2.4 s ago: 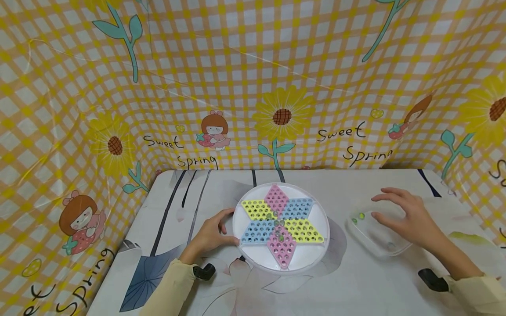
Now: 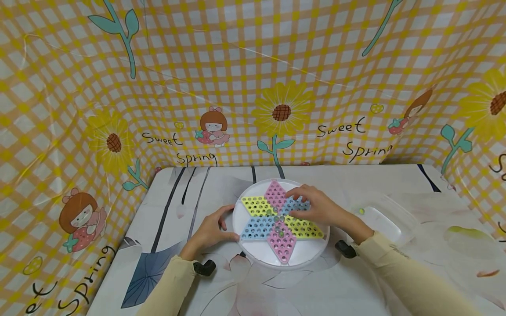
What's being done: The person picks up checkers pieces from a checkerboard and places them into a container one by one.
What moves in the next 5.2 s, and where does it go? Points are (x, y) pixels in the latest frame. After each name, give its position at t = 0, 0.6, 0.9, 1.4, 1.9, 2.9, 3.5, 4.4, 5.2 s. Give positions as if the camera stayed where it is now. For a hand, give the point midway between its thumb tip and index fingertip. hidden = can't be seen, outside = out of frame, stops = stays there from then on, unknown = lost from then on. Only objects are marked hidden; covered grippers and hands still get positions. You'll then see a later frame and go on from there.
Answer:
pale blue glass marble: (281, 219) (281, 219) (281, 218) (281, 218) (282, 218) (278, 210) (282, 203) (301, 201) (350, 204)
right hand: (300, 205) (294, 216) (294, 218) (295, 219) (295, 219) (295, 210) (295, 204) (314, 203) (363, 207)

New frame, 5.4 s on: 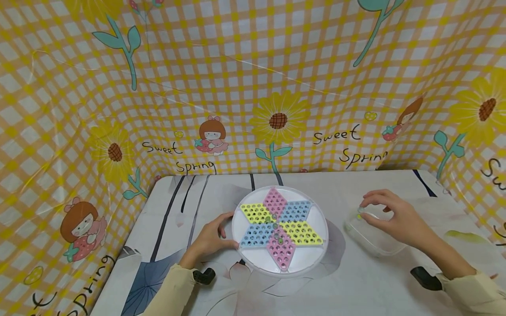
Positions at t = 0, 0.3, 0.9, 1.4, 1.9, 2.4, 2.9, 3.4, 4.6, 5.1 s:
pale blue glass marble: (361, 210) (374, 213) (374, 217) (372, 219) (370, 220) (360, 223) stops
right hand: (373, 213) (385, 216) (384, 218) (382, 220) (380, 222) (380, 216) (377, 214) (373, 211) (354, 202) (340, 201)

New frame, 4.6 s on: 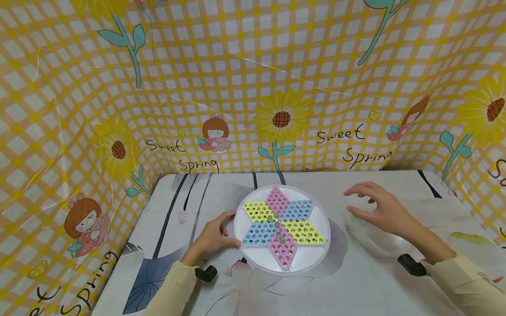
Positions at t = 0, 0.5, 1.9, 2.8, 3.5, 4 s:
right hand: (357, 202) (343, 200) (299, 201) (289, 213) stops

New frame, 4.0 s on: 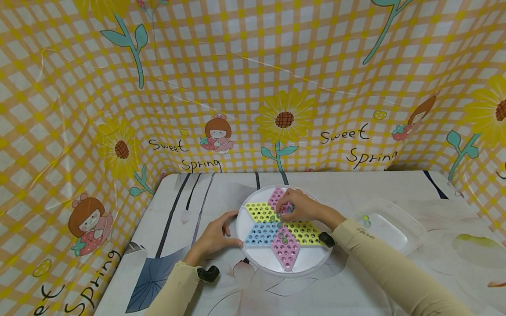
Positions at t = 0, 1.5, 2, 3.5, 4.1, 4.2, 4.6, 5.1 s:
clear bluish glass marble: (278, 215) (280, 208) (287, 201) (360, 204) (391, 213) (392, 214) (392, 218) (390, 223)
right hand: (292, 216) (294, 208) (301, 202) (372, 207) (403, 215) (403, 216) (402, 219) (400, 224)

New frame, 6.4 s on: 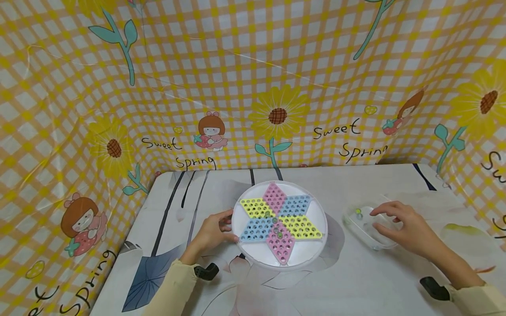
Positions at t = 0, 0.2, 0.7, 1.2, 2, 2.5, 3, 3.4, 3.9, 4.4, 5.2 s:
right hand: (383, 220) (382, 218) (383, 216) (380, 207) (358, 194) (333, 191) (320, 196) (308, 208) (294, 220) (291, 229) (293, 235)

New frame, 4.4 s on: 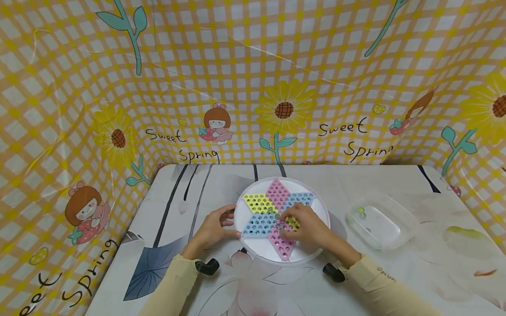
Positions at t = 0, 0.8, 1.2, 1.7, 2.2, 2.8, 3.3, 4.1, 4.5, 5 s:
green glass marble: (282, 231) (282, 231) (283, 229) (284, 226) (283, 225) (285, 220) (299, 205) (328, 191) (337, 188) (363, 192)
right hand: (294, 226) (296, 232) (296, 231) (297, 227) (298, 226) (300, 220) (313, 207) (340, 194) (350, 192) (374, 195)

